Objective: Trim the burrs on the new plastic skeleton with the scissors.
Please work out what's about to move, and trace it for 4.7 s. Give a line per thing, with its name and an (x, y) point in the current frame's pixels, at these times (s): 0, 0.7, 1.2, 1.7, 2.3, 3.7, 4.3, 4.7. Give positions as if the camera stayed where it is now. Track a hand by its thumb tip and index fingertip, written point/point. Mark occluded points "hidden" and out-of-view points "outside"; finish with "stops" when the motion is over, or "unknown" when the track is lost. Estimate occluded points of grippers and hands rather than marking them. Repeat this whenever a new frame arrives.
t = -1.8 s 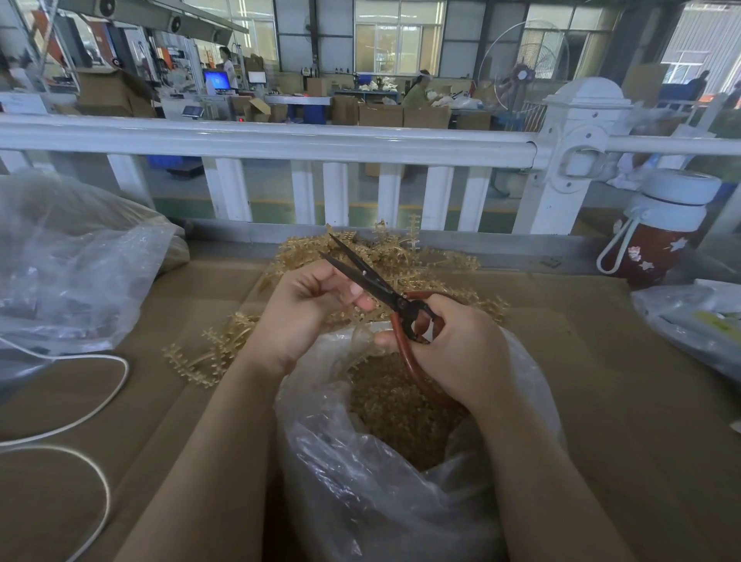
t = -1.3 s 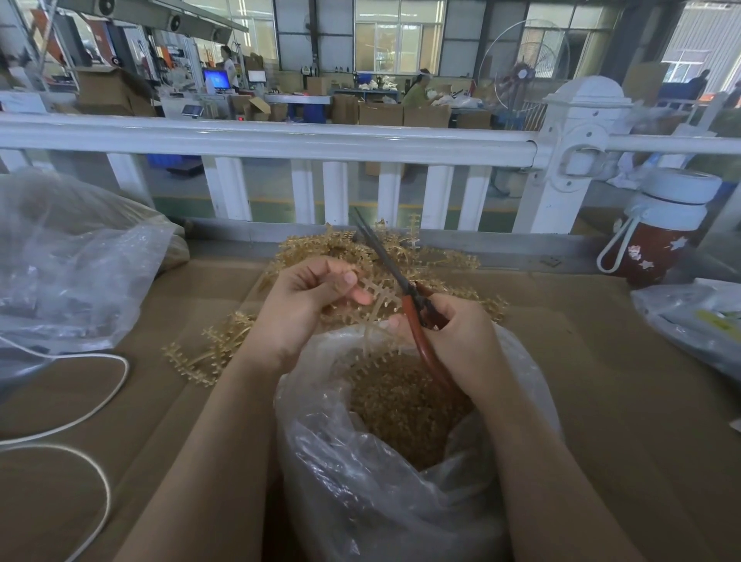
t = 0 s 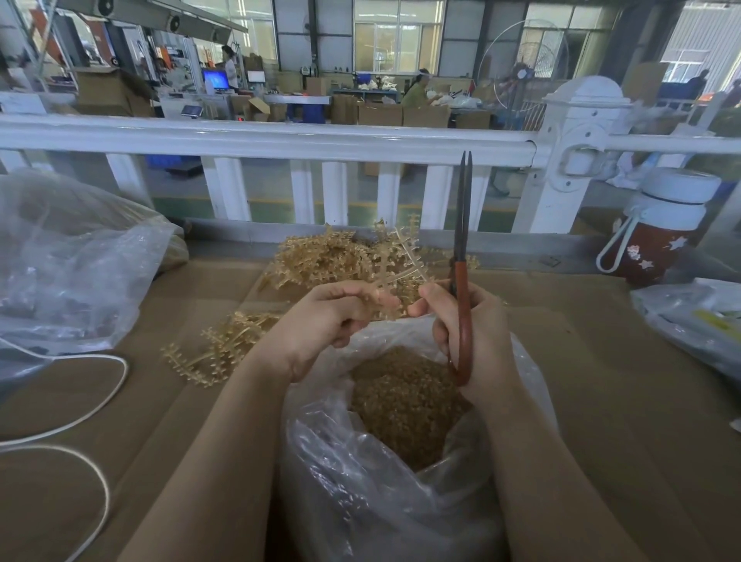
red-handled black scissors: (460, 264) (449, 267) (442, 267) (420, 279) (399, 300) stops
gold plastic branch skeleton: (399, 272) (396, 273) (387, 272) (388, 281) (357, 262) (351, 258) stops
left hand: (371, 317)/(396, 307) (400, 302)/(398, 309) (374, 295)/(373, 293) (398, 308)/(399, 306) (359, 285)/(358, 280) (359, 281)/(356, 280) (357, 270)/(355, 269) (350, 274)/(353, 272)
right hand: (424, 284)/(422, 292) (417, 286)/(419, 296) (409, 285)/(417, 298) (396, 304)/(398, 303) (371, 327)/(401, 307) (376, 324)/(406, 311) stops

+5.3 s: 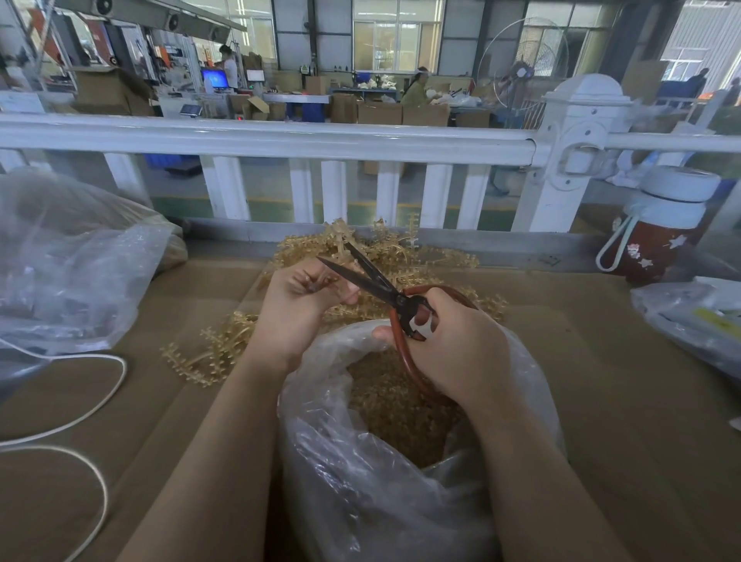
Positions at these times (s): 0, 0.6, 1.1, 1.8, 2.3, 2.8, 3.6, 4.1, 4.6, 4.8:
red-handled black scissors: (401, 302) (404, 298) (423, 279) (399, 301) (397, 302) (397, 305) (400, 300) stops
gold plastic branch skeleton: (348, 263) (358, 266) (388, 276) (364, 283) (361, 282) (357, 284) (355, 273) (353, 269) (357, 268) (362, 275)
left hand: (353, 286)/(355, 283) (355, 281)/(353, 280) (392, 307)/(387, 303) (361, 284)/(363, 285) (356, 286)/(367, 286) (352, 286)/(360, 286) (355, 282)/(368, 284) (357, 276)/(364, 282) (355, 275)/(363, 284) (353, 283)/(352, 287)
right hand: (373, 327)/(408, 310) (380, 318)/(405, 326) (400, 304)/(400, 309) (369, 327)/(408, 309) (370, 330)/(411, 314) (370, 328)/(407, 315) (370, 327)/(409, 315) (370, 323)/(412, 319) (373, 323)/(408, 318) (379, 318)/(409, 323)

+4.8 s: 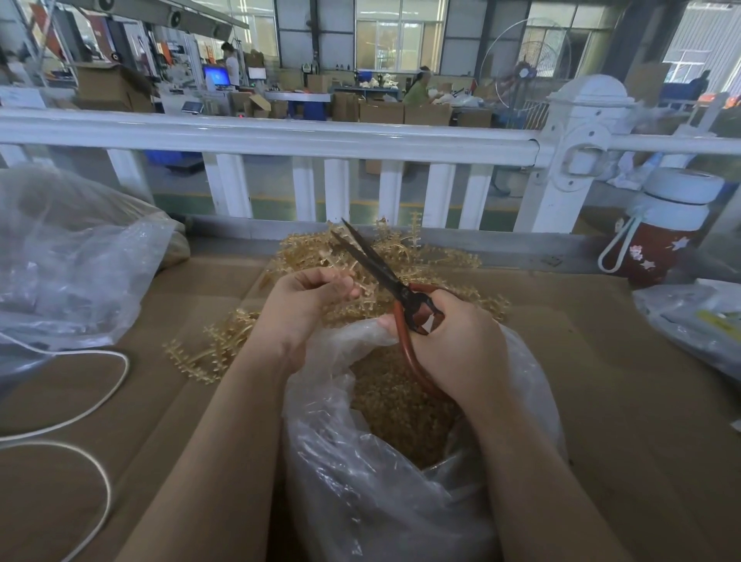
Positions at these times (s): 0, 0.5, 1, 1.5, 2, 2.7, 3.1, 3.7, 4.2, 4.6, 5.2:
red-handled black scissors: (405, 295) (415, 284) (401, 296) (399, 302) (400, 299) (401, 299) (404, 298) (402, 301) (402, 300) (408, 295) (422, 280)
gold plastic branch skeleton: (365, 273) (386, 284) (372, 280) (366, 286) (369, 284) (371, 283) (374, 283) (379, 289) (382, 286) (383, 286) (394, 290)
left hand: (356, 282)/(355, 286) (383, 290)/(381, 294) (361, 284)/(362, 287) (361, 289)/(367, 287) (365, 280)/(370, 286) (365, 282)/(367, 291) (367, 282)/(369, 285) (357, 282)/(361, 284) (357, 282)/(365, 281) (360, 283)/(366, 283) (382, 286)/(382, 273)
right hand: (382, 317)/(411, 322) (399, 304)/(404, 319) (369, 322)/(403, 311) (368, 329)/(406, 312) (372, 323)/(413, 321) (372, 323)/(407, 317) (375, 322)/(417, 319) (376, 325)/(407, 306) (378, 325)/(406, 311) (378, 315)/(400, 321) (391, 312)/(396, 311)

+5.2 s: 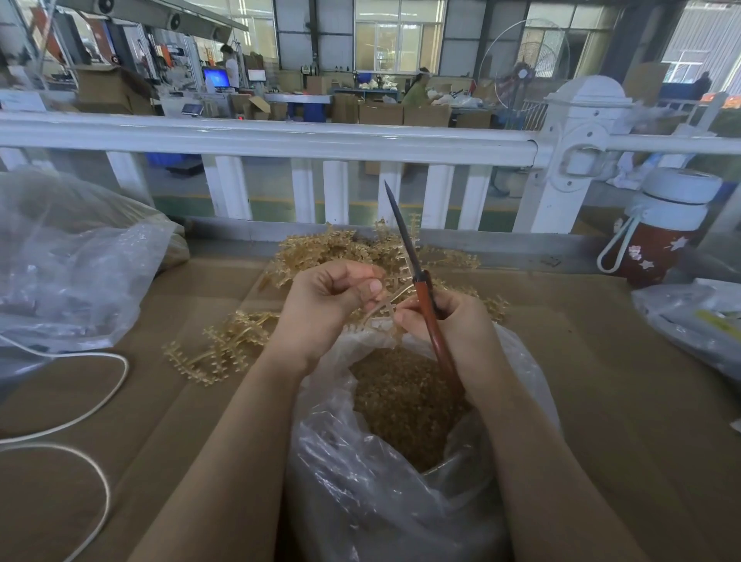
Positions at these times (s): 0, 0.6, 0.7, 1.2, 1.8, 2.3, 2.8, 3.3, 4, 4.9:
red-handled black scissors: (421, 282) (464, 261) (456, 263) (443, 265) (396, 301) stops
gold plastic branch skeleton: (394, 291) (406, 276) (400, 277) (386, 270) (344, 264) (337, 260) (336, 258) (335, 258) (338, 261) (340, 265)
left hand: (381, 287)/(382, 274) (407, 301)/(407, 306) (398, 297)/(401, 303) (369, 280)/(383, 279) (349, 280)/(351, 275) (352, 282)/(353, 268) (351, 280)/(354, 266) (350, 280)/(353, 268) (352, 280)/(358, 277) (362, 292)/(367, 286)
right hand: (391, 313)/(395, 312) (424, 289)/(428, 288) (419, 290)/(423, 290) (404, 288)/(418, 289) (365, 332)/(395, 314) (365, 333)/(401, 313) (366, 330)/(401, 315) (365, 333)/(393, 303) (368, 327)/(407, 320) (372, 327)/(408, 316)

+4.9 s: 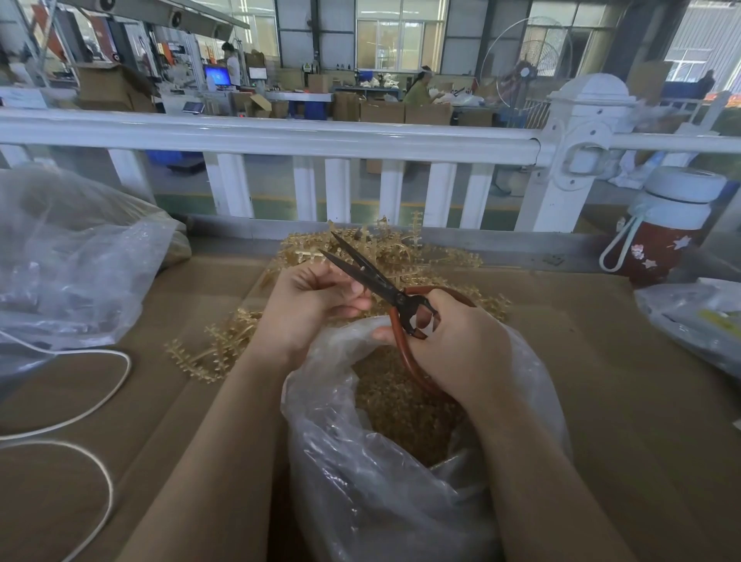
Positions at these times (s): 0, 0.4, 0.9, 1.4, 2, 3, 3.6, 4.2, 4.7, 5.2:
red-handled black scissors: (401, 301) (402, 301) (402, 291) (410, 281) (409, 281) (402, 296) (404, 297) (405, 294) (414, 281) (417, 280)
gold plastic branch skeleton: (342, 263) (343, 263) (370, 278) (374, 277) (377, 282) (362, 280) (361, 280) (364, 278) (375, 280) (388, 284)
left hand: (363, 291)/(369, 284) (362, 292)/(366, 286) (388, 309)/(392, 294) (386, 306)/(390, 292) (382, 288)/(380, 291) (359, 276)/(365, 288) (361, 275)/(368, 284) (360, 272)/(366, 284) (380, 286)/(382, 289) (387, 290)/(391, 286)
right hand: (373, 326)/(409, 315) (374, 326)/(410, 318) (383, 312)/(394, 323) (385, 305)/(393, 313) (396, 309)/(400, 314) (369, 328)/(410, 310) (379, 321)/(420, 319) (381, 316)/(426, 324) (385, 303)/(400, 320) (392, 312)/(399, 314)

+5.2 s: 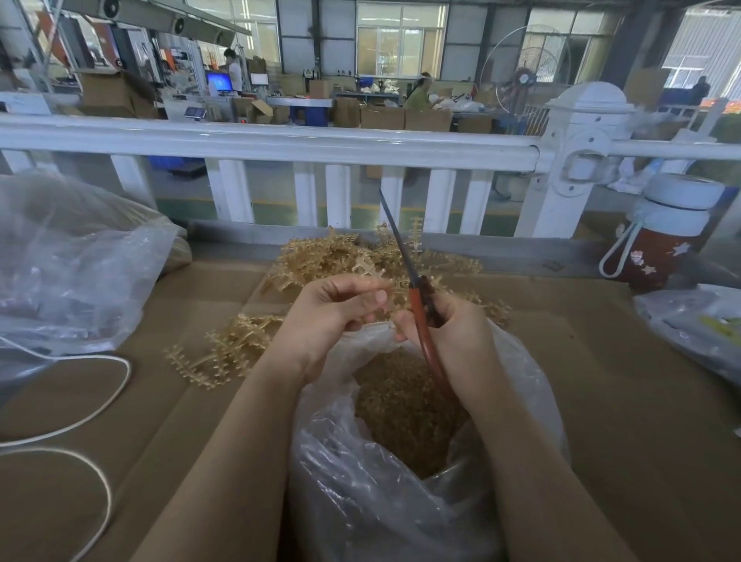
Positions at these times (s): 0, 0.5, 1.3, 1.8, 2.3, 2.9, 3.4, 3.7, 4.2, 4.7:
red-handled black scissors: (417, 286) (406, 301) (403, 305) (404, 303) (404, 306) (406, 301) (405, 298) (409, 289) (428, 277) (433, 269)
gold plastic branch skeleton: (388, 290) (372, 291) (370, 290) (370, 290) (363, 287) (371, 288) (372, 290) (380, 292) (390, 297) (378, 258)
left hand: (387, 296)/(392, 292) (370, 288)/(369, 292) (360, 286)/(364, 290) (366, 290)/(376, 291) (343, 270)/(356, 268) (358, 274)/(374, 265) (353, 269)/(363, 272) (360, 278)/(367, 279) (369, 300)/(375, 303) (346, 271)/(357, 269)
right hand: (392, 318)/(399, 320) (376, 334)/(410, 313) (376, 329)/(415, 329) (378, 327)/(417, 325) (379, 329)/(415, 325) (381, 330)/(416, 324) (377, 328)/(405, 322) (380, 318)/(396, 319) (401, 312)/(405, 303) (397, 302)/(418, 296)

